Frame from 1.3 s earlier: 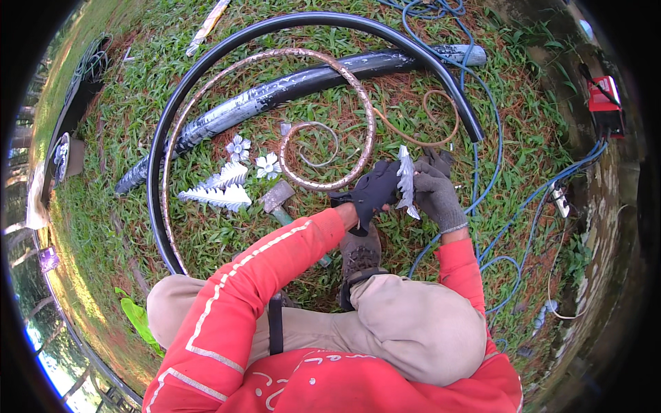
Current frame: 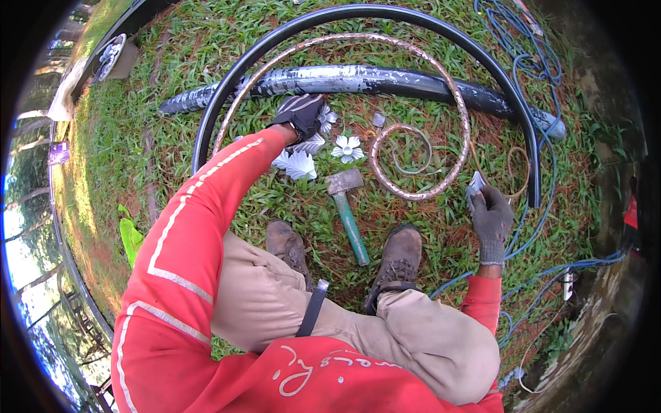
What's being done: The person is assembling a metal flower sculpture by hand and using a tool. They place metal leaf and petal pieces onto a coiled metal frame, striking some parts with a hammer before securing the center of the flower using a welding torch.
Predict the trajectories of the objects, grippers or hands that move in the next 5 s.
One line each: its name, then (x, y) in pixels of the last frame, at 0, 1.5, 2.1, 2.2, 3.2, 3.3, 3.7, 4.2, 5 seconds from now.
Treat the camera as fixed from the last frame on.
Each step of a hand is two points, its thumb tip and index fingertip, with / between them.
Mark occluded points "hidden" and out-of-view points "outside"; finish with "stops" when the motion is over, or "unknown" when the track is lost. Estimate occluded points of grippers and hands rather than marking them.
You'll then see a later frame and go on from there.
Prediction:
silver metal flower: (325, 118) (354, 69) (496, 161) (503, 185) (517, 206) (511, 190) (525, 162) (536, 208) (528, 149)
welding electrode holder: hidden (470, 394) (470, 394) (470, 394) (444, 390) (439, 390) (433, 390) (426, 389) (581, 317)
blue welding cable: (537, 229) (537, 229) (502, 289) (509, 270) (470, 230) (470, 230) (470, 230) (470, 230) (479, 221)
left hand: (319, 116)/(323, 103) (340, 71)/(335, 66) (478, 154)/(480, 152) (488, 173)/(490, 175) (506, 187)/(499, 188) (500, 172)/(493, 172) (511, 143)/(504, 145) (528, 189)/(520, 186) (507, 126)/(500, 124)
right hand: (480, 195)/(483, 192) (463, 340)/(466, 341) (481, 284)/(481, 288) (492, 265)/(493, 268) (440, 388)/(447, 391) (434, 391)/(442, 395) (424, 391)/(427, 394) (412, 391)/(413, 397) (563, 338)/(579, 328)

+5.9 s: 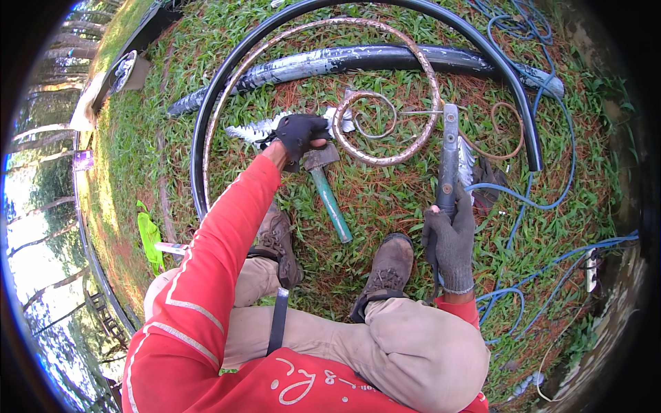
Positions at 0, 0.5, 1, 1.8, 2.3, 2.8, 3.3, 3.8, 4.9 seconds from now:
silver metal flower: (339, 121) (354, 123) stops
welding electrode holder: (449, 165) (433, 150) (419, 143) (410, 141) (406, 140) (410, 137) (416, 168) (421, 175) (400, 161)
blue welding cable: (496, 188) (492, 191) (487, 193) (483, 194) (482, 193) (485, 192) (490, 192) (489, 190) (484, 192)
left hand: (321, 125)/(325, 123) (336, 125)/(340, 123) (335, 125)/(343, 119) (336, 125)/(343, 119) (334, 123)/(341, 118) (334, 125)/(342, 117) (337, 125)/(344, 117) (335, 124)/(343, 117) (339, 119)/(344, 111)
right hand: (428, 207)/(441, 183) (424, 209)/(441, 184) (415, 200)/(430, 181) (410, 200)/(424, 181) (400, 198)/(420, 177) (405, 197)/(429, 170) (425, 215)/(435, 198) (431, 225)/(442, 201) (411, 217)/(419, 187)

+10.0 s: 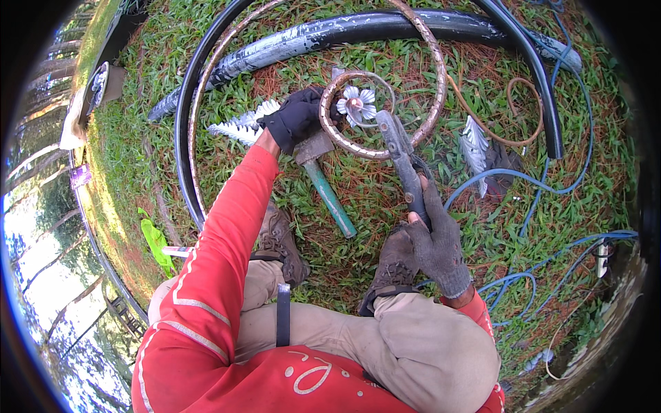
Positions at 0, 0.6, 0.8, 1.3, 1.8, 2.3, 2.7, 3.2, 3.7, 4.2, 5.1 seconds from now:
welding electrode holder: (404, 165) (404, 167) (393, 166) (393, 164) (415, 162) (405, 163) (403, 162) (403, 163) (401, 163) (417, 159) (403, 162)
left hand: (329, 112)/(335, 100) (331, 109)/(333, 101) (327, 110)/(331, 99) (329, 110)/(333, 101) (327, 110)/(333, 98) (329, 110)/(335, 97) (331, 109)/(337, 99) (330, 107)/(338, 97) (315, 99)/(326, 89) (324, 103)/(332, 93) (332, 109)/(339, 102)

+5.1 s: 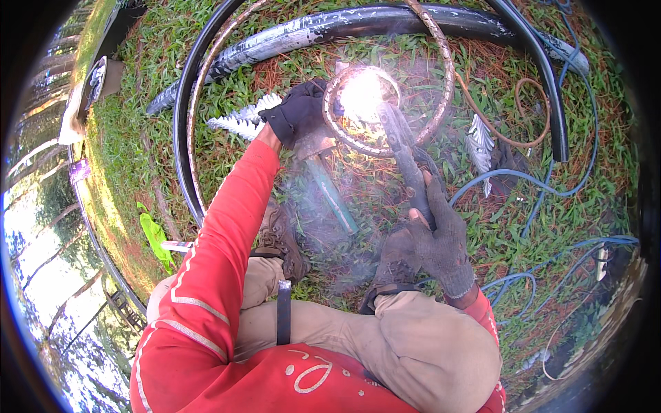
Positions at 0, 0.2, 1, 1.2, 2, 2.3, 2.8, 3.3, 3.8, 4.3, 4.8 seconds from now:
welding electrode holder: (408, 160) (406, 159) (416, 153) (410, 156) (405, 155) (404, 155) (424, 148) (419, 152) stops
right hand: (414, 213)/(429, 171) (414, 212)/(428, 171) (417, 207)/(433, 170) (415, 207)/(431, 169) (410, 206)/(426, 168) (408, 207)/(425, 166) (423, 202)/(443, 166) (420, 205)/(437, 171) stops

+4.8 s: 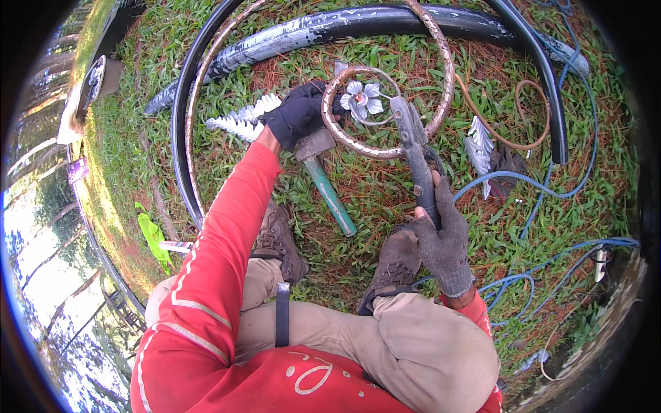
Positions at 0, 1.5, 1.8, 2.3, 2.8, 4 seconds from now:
welding electrode holder: (416, 157) (418, 158) (419, 159) (463, 151) (511, 144) (559, 200)
blue welding cable: (500, 174) (500, 174) (501, 174) (502, 177) (465, 190) (485, 179)
left hand: (334, 107)/(338, 92) (338, 105)/(341, 94) (336, 113)/(334, 103) (231, 62)/(232, 55) (216, 167)/(221, 146) (264, 193)/(261, 182)
right hand: (419, 210)/(435, 175) (420, 211)/(436, 175) (422, 213)/(440, 174) (450, 209)/(472, 174) (494, 203)/(524, 174) (541, 219)/(562, 208)

